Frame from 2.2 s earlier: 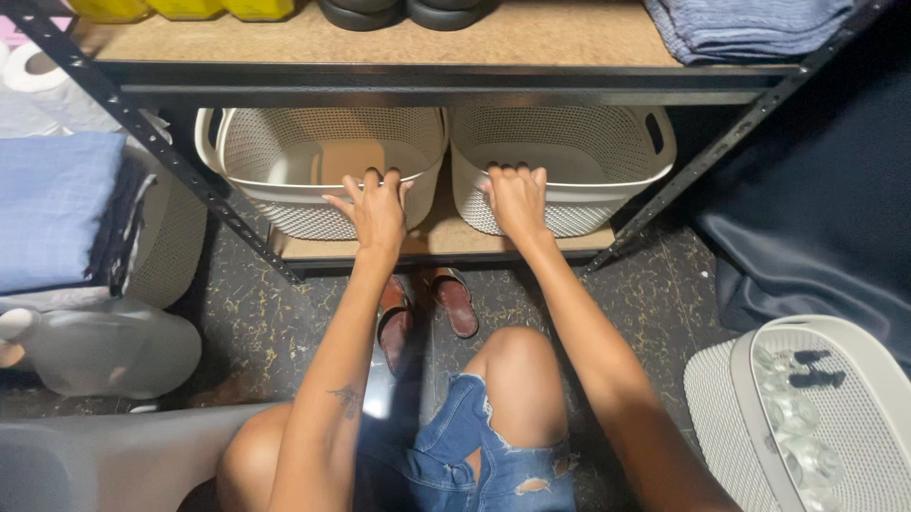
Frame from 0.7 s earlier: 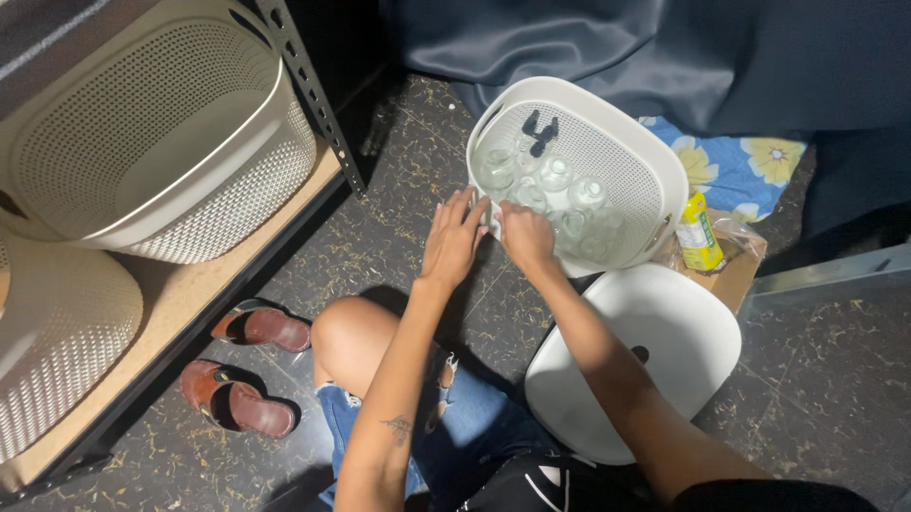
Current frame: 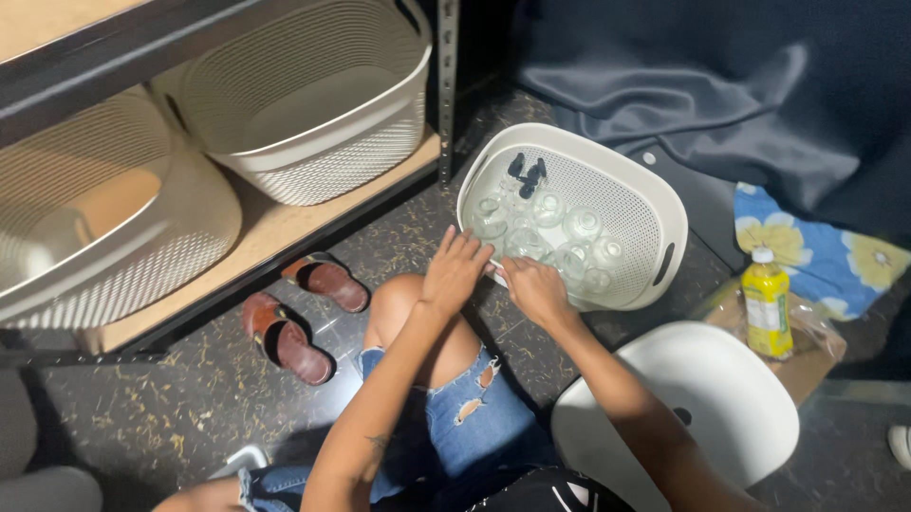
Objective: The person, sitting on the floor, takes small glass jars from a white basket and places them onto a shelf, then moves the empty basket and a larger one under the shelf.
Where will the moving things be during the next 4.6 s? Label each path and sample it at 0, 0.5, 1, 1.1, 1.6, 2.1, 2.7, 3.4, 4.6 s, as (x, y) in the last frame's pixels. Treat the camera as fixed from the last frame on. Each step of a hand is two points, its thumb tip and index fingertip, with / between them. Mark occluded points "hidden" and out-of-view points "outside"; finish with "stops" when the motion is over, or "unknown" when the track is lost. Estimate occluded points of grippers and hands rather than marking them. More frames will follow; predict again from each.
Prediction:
white perforated basket of glassware: (572, 218) (524, 209) (516, 225) (513, 225) (505, 229) stops
left hand: (495, 267)/(489, 252) (498, 294)/(490, 290) (517, 316)/(508, 311) (519, 317)/(505, 310) (444, 226)/(438, 209) (441, 215)/(435, 191) (433, 197)/(434, 165) outside outside
right hand: (502, 271)/(503, 268) (511, 294)/(508, 291) (525, 324)/(528, 310) (514, 318)/(518, 303) (436, 228)/(429, 218) (432, 224)/(430, 229) (433, 225)/(435, 226) outside outside

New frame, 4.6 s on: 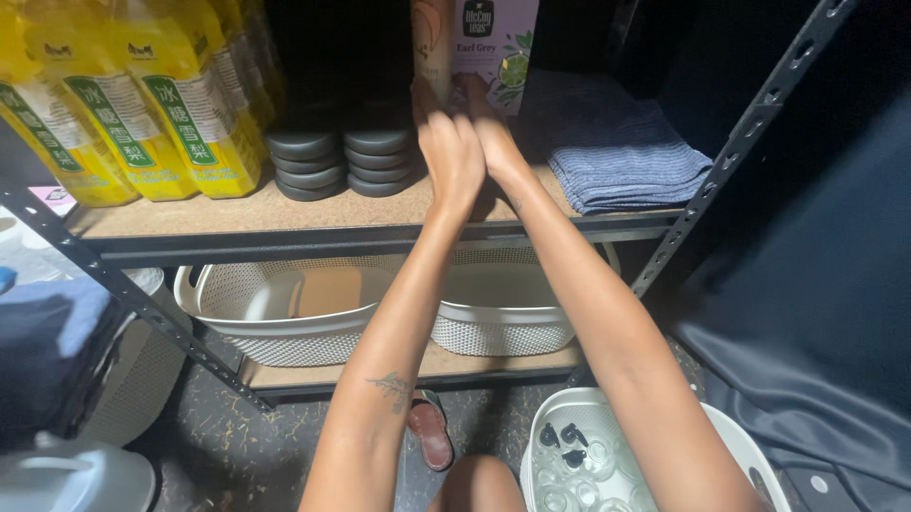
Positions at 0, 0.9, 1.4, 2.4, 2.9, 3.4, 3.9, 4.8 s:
clear spray bottle with black nozzle: (549, 447) (549, 447) (563, 436) (597, 410) (580, 330) (496, 133) (474, 85) (470, 89)
tall peach-colored bottle: (431, 50) hidden hidden hidden hidden (442, 88) stops
left hand: (455, 115)/(431, 91) (473, 135)/(448, 94) (569, 410)/(575, 386) (598, 425)/(585, 395) (592, 355)/(574, 303) (486, 149)/(471, 114) (470, 152)/(472, 149) (471, 150)/(474, 141)
right hand: (469, 77)/(451, 95) (473, 140)/(485, 126) (599, 397)/(591, 373) (598, 409)/(605, 405) (566, 373)/(581, 338) (493, 148)/(505, 135) (473, 112)/(482, 112) (470, 104)/(482, 104)

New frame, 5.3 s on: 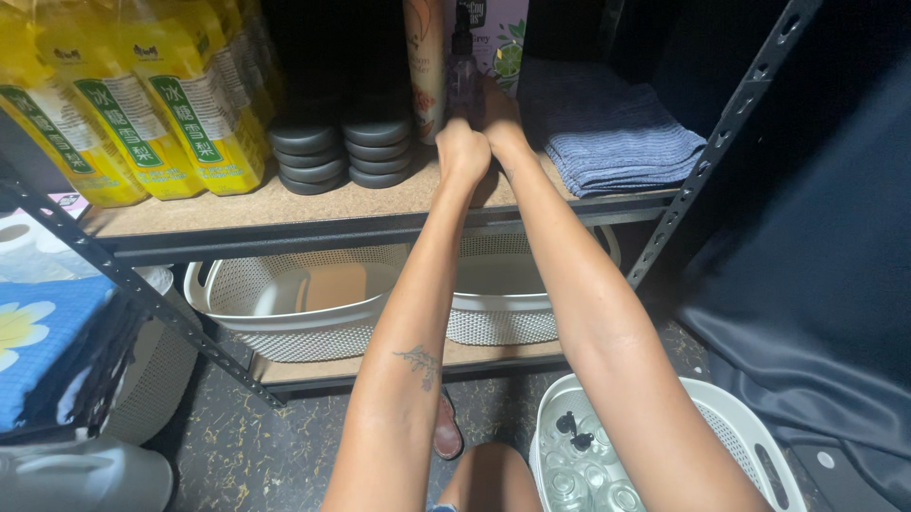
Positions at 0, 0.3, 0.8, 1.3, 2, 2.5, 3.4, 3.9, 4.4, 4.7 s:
clear spray bottle with black nozzle: (567, 431) (567, 431) (567, 431) (585, 431) (618, 432) (574, 326) (506, 82) (480, 79) stops
left hand: (466, 139)/(469, 135) (468, 142)/(472, 132) (522, 183)/(522, 142) (581, 422)/(575, 394) (601, 456)/(594, 410) (600, 364)/(563, 312) (497, 125)/(487, 125) (479, 121)/(482, 114) (482, 125)/(488, 126) (480, 129)/(488, 136)
right hand: (462, 95)/(471, 90) (468, 98)/(473, 97) (532, 170)/(529, 148) (606, 424)/(600, 402) (629, 424)/(616, 422) (605, 371)/(612, 329) (519, 136)/(521, 117) (489, 91)/(488, 107) stops

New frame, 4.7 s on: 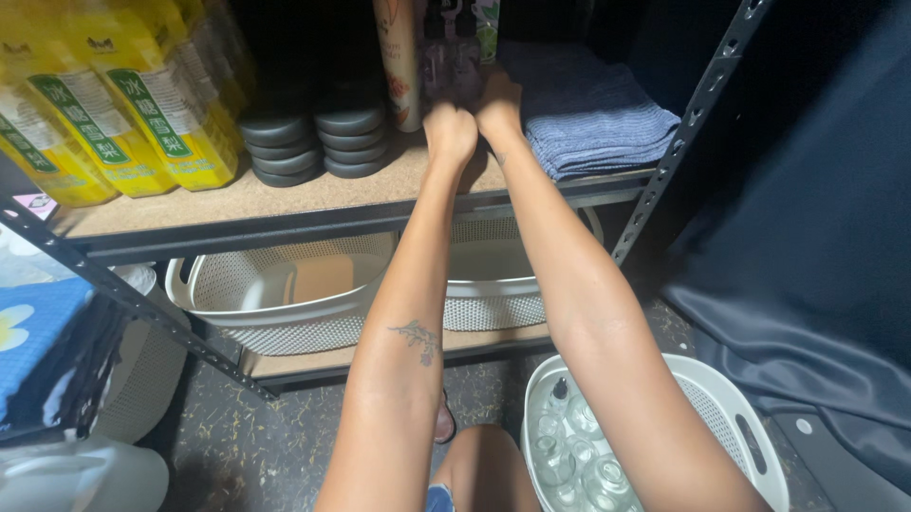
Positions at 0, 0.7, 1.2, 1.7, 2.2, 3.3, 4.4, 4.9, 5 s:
clear spray bottle with black nozzle: (458, 61) hidden hidden hidden hidden (477, 55) stops
clear spray bottle with black nozzle: (558, 400) (558, 400) (568, 392) (590, 409) (585, 386) (505, 65) (505, 46) stops
left hand: (455, 114)/(464, 120) (576, 318)/(583, 276) (571, 402)/(557, 383) (589, 431)/(580, 393) (600, 402)/(576, 365) (488, 97)/(478, 71) (507, 109)/(509, 108) (502, 119)/(509, 107) (502, 119)/(510, 108)
right hand: (463, 71)/(469, 88) (593, 294)/(597, 254) (560, 389)/(568, 382) (592, 401)/(598, 394) (606, 413)/(597, 374) (495, 97)/(520, 96) (501, 73)/(513, 68) (506, 80)/(507, 72) (507, 76)/(511, 76)

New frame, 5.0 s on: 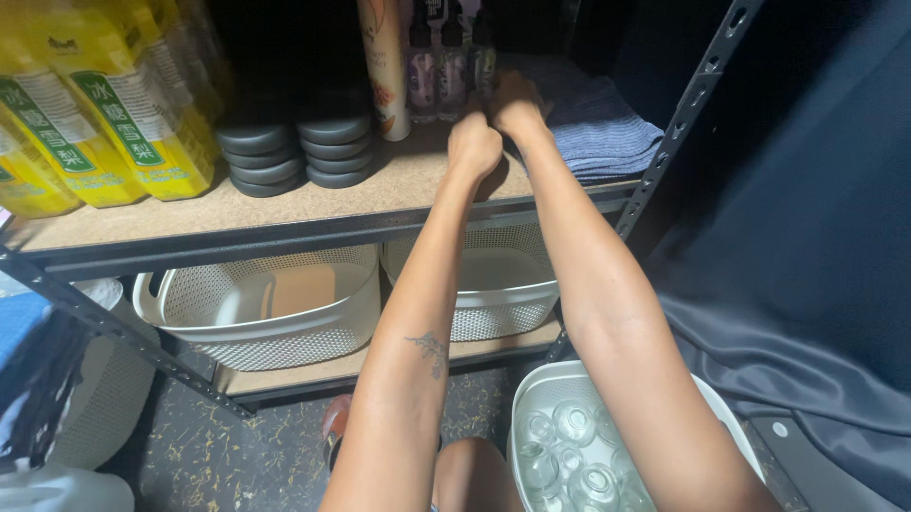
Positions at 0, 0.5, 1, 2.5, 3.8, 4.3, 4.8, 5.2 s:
small round glass jar: hidden (597, 489) (597, 489) (587, 413) (488, 115) (486, 115) (488, 112) hidden
left hand: (478, 134)/(487, 123) (474, 128)/(476, 129) (585, 322)/(580, 282) (596, 438)/(566, 371) (479, 126)/(446, 145) (459, 140)/(455, 122) (457, 144)/(455, 127) (445, 138)/(444, 120)
right hand: (482, 93)/(487, 93) (501, 120)/(503, 103) (580, 322)/(580, 288) (590, 461)/(578, 371) (481, 138)/(491, 93) (482, 136)/(499, 93) (482, 135)/(500, 97) (513, 162)/(542, 122)

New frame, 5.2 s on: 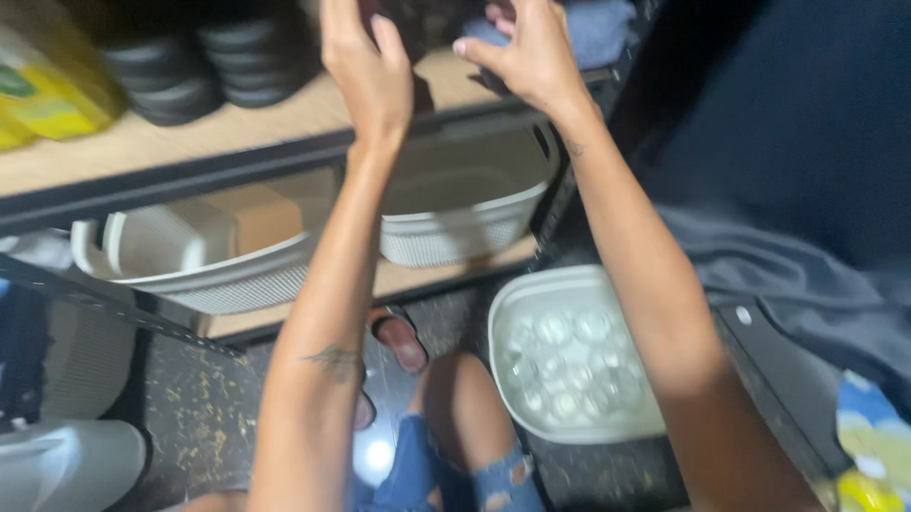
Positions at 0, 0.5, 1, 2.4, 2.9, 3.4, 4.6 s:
small round glass jar: (615, 387) (615, 387) (620, 384) (360, 18) (348, 21) stops
left hand: (372, 18)/outside (583, 342)/(587, 311) (616, 407)/(611, 365) (377, 36)/outside (342, 47)/(295, 12) (327, 65)/(303, 9) (477, 236)/(473, 190)
right hand: (455, 45)/outside (606, 332)/(606, 302) (604, 416)/(616, 370) (375, 66)/outside (363, 64)/outside (367, 53)/(382, 41) (519, 195)/(524, 172)

